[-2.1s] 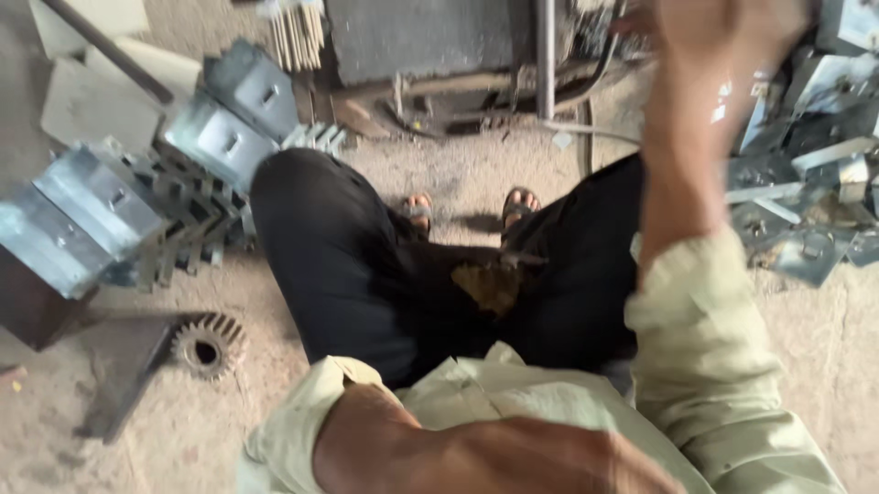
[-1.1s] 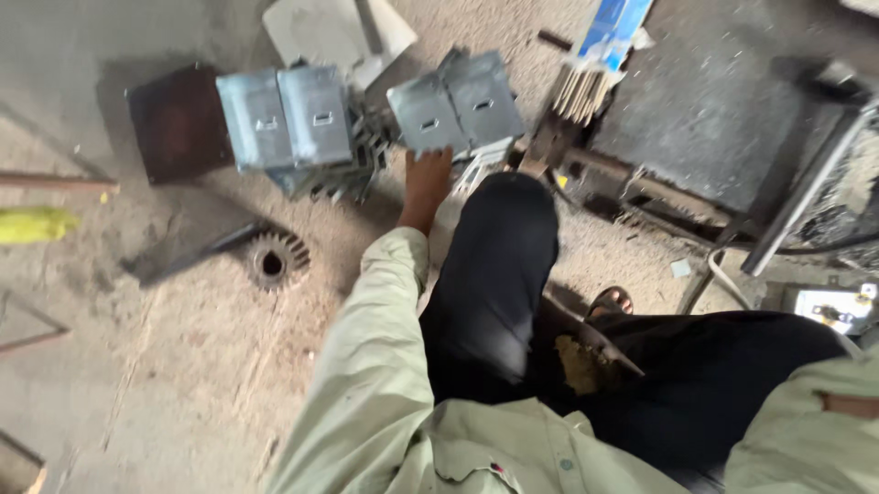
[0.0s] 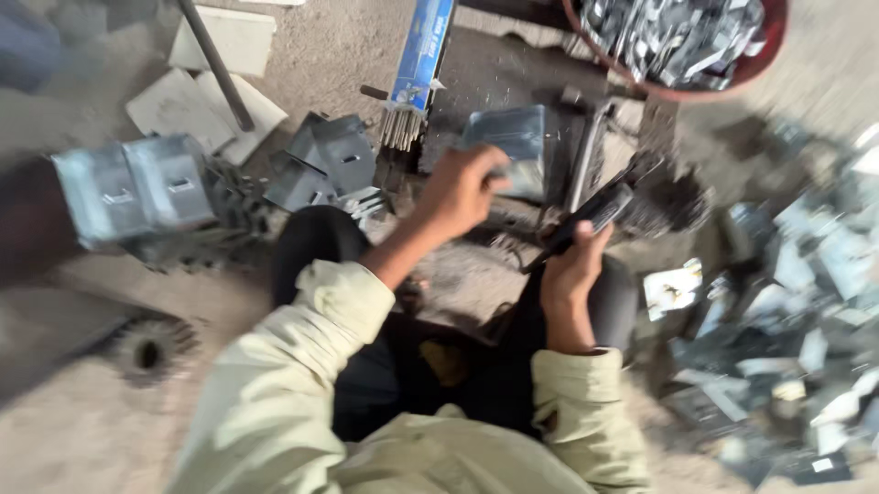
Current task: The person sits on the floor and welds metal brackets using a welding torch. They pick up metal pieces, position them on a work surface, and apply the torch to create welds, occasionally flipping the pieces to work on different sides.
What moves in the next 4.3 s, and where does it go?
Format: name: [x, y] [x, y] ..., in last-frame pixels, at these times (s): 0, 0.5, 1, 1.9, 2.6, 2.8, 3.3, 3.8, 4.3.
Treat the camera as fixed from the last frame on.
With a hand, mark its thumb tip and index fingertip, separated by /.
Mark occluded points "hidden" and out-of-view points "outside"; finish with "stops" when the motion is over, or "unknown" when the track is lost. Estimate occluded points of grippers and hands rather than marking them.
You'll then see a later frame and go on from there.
slotted galvanized metal tray plate: [505, 151] [516, 186] [507, 207] [507, 207] [507, 207] [507, 207] [507, 207] [507, 207] [520, 207]
black welding electrode holder: [593, 215] [580, 246] [591, 275] [652, 232] [690, 331] [681, 348] [645, 402] [679, 415] [679, 415]
metal ring handle latch: hidden hidden hidden hidden hidden hidden [600, 131] [532, 171] hidden
left hand: [505, 187]/[502, 178] [498, 237]/[517, 235] [489, 193]/[494, 179] [454, 177]/[455, 163] [591, 79]/[626, 51] [583, 62]/[596, 52] [585, 83]/[580, 88] [541, 147]/[538, 144] [519, 258]/[526, 211]
right hand: [580, 229]/[596, 210] [568, 254]/[592, 235] [581, 286]/[614, 263] [631, 243]/[687, 226] [716, 361]/[708, 326] [693, 378]/[706, 344] [650, 410]/[669, 401] [535, 266]/[570, 237] [499, 275]/[503, 268]

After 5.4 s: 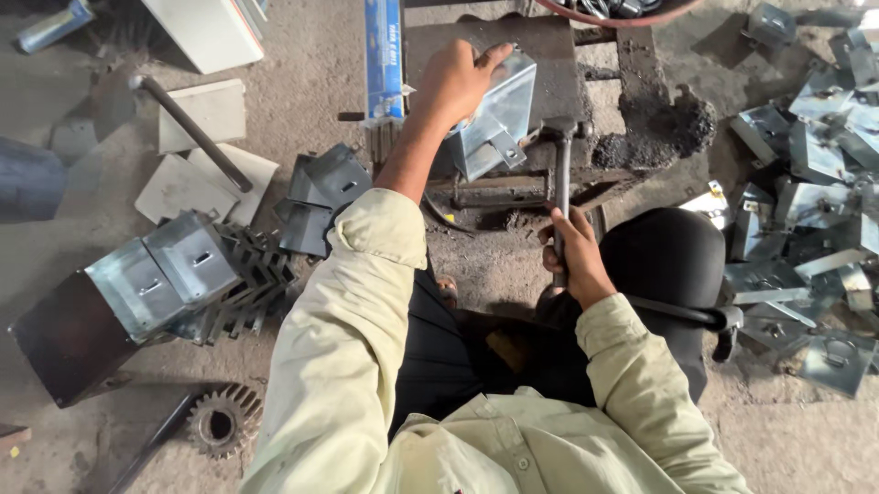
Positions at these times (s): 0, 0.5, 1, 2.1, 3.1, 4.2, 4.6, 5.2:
slotted galvanized metal tray plate: [492, 117] [488, 83] [479, 82] [480, 84] [465, 84] [473, 88] [477, 91] [474, 106]
black welding electrode holder: [727, 329] [727, 329] [727, 329] [727, 329] hidden [775, 213] [690, 132] [687, 141]
steel-handled hammer: [563, 185] [600, 154] [572, 167] [547, 134] [558, 137] [559, 120] stops
metal ring handle latch: [471, 130] [463, 112] [456, 97] [459, 108] [463, 70] [474, 80] [480, 83] [478, 94]
left hand: [502, 52]/[474, 79] [484, 37]/[468, 66] [488, 9]/[475, 19] [477, 20]/[468, 57] [452, 151]/[448, 159] [466, 76]/[466, 65] [476, 78]/[472, 71] [479, 85]/[474, 81]
right hand: [555, 214]/[548, 207] [569, 211]/[586, 191] [561, 213]/[581, 183] [554, 198]/[560, 172] [553, 155]/[561, 128] [827, 224]/[798, 197] [648, 148]/[726, 122] [650, 156]/[717, 128]

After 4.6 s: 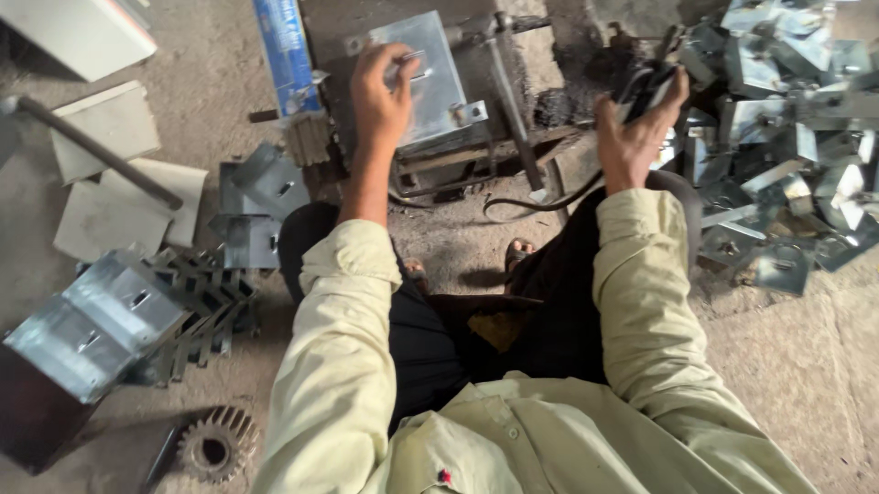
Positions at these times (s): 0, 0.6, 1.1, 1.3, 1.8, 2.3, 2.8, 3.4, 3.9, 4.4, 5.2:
slotted galvanized metal tray plate: [416, 77] [416, 93] [422, 83] [426, 77] [420, 87] [419, 87] [435, 86] [414, 80] [417, 87] [432, 81] [416, 82]
black welding electrode holder: [646, 89] [643, 99] [643, 90] [636, 89] [649, 96] [652, 102] [585, 108] [486, 117] [463, 127] [475, 123] [463, 125]
right hand: [605, 108]/[681, 72] [608, 116]/[673, 78] [605, 109]/[677, 68] [604, 102]/[675, 56] [613, 112]/[679, 72] [623, 107]/[684, 77] [645, 111]/[688, 84] [467, 151]/[515, 94] [443, 162]/[490, 107] [453, 160]/[497, 105] [440, 162]/[487, 106]

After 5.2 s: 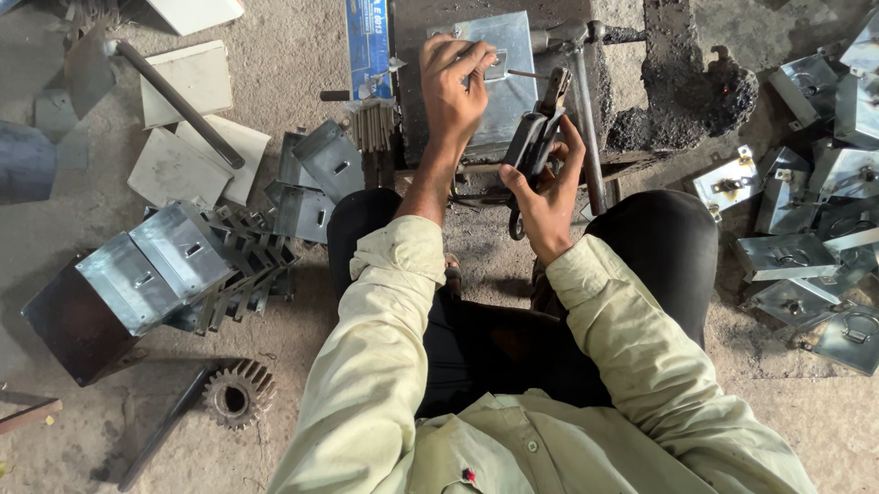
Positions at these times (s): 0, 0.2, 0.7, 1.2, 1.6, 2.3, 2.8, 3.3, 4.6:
black welding electrode holder: [536, 137] [535, 136] [532, 138] [534, 134] [534, 133] [531, 137] [532, 139] [628, 154] [546, 135]
right hand: [503, 169]/[566, 118] [503, 169]/[566, 118] [502, 170]/[561, 119] [507, 170]/[560, 125] [503, 169]/[564, 116] [496, 171]/[558, 117] [499, 174]/[559, 117] [644, 170]/[663, 139] [500, 166]/[572, 113]

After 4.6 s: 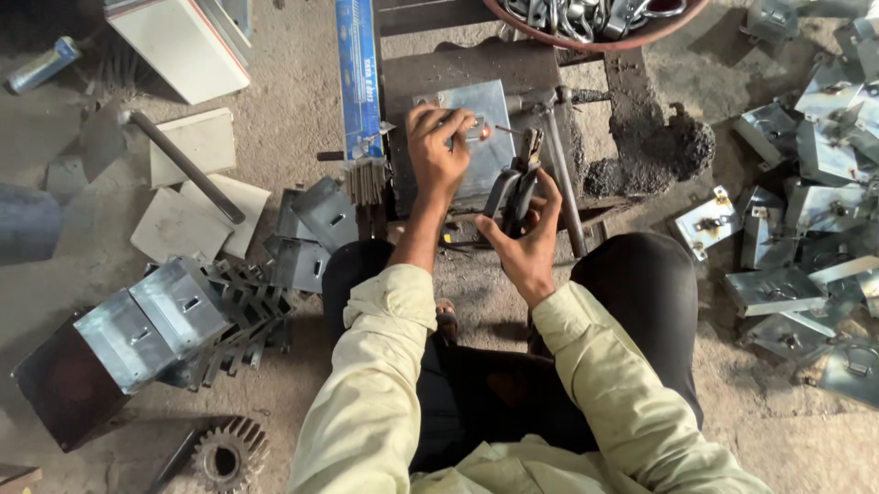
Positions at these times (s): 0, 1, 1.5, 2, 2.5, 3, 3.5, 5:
slotted galvanized metal tray plate: [477, 136] [475, 137] [470, 140] [472, 137] [476, 141] [457, 119] [514, 181] [500, 131]
black welding electrode holder: [516, 192] [506, 194] [500, 192] [656, 216] [728, 337] [765, 394] stops
metal ring handle latch: [477, 129] [476, 130] [474, 130] [473, 129] [476, 130] [434, 96] [504, 202] [511, 136]
left hand: [466, 116]/[468, 110] [470, 120]/[469, 114] [473, 119]/[474, 111] [468, 116]/[466, 111] [510, 198]/[431, 174] [470, 176]/[420, 164] [434, 228]/[485, 211] [460, 201]/[482, 157]
right hand: [481, 218]/[543, 169] [474, 220]/[531, 170] [471, 218]/[526, 166] [711, 223]/[700, 197] [753, 335]/[723, 330] [768, 332]/[754, 327] [474, 285]/[484, 239] [780, 244]/[784, 250]

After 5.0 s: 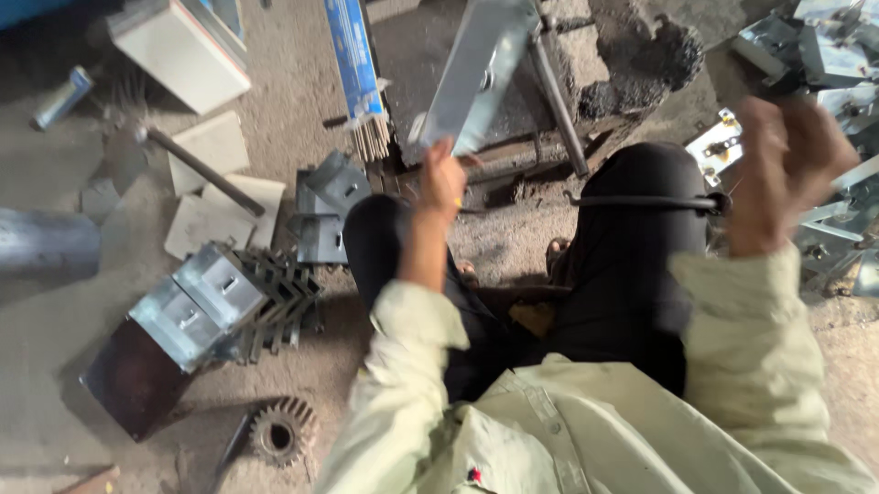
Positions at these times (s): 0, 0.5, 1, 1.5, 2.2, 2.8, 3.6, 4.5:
slotted galvanized metal tray plate: [475, 75] [508, 99] [466, 108] stops
black welding electrode holder: [717, 206] [750, 237] [607, 95] [513, 118] [522, 122] [524, 122] [522, 121] [498, 153]
metal ring handle latch: [486, 78] [507, 87] [469, 101] stops
left hand: [451, 144]/[469, 110] [459, 157]/[442, 75] [434, 151]/[426, 141] [430, 150]/[411, 142] [410, 142]/[400, 146] stops
right hand: [751, 127]/[758, 134] [772, 232]/[733, 231] [644, 102]/[612, 102] [485, 166]/[530, 113] [489, 168]/[531, 120] [491, 167]/[530, 120] [488, 168]/[526, 118] [488, 179]/[528, 135]

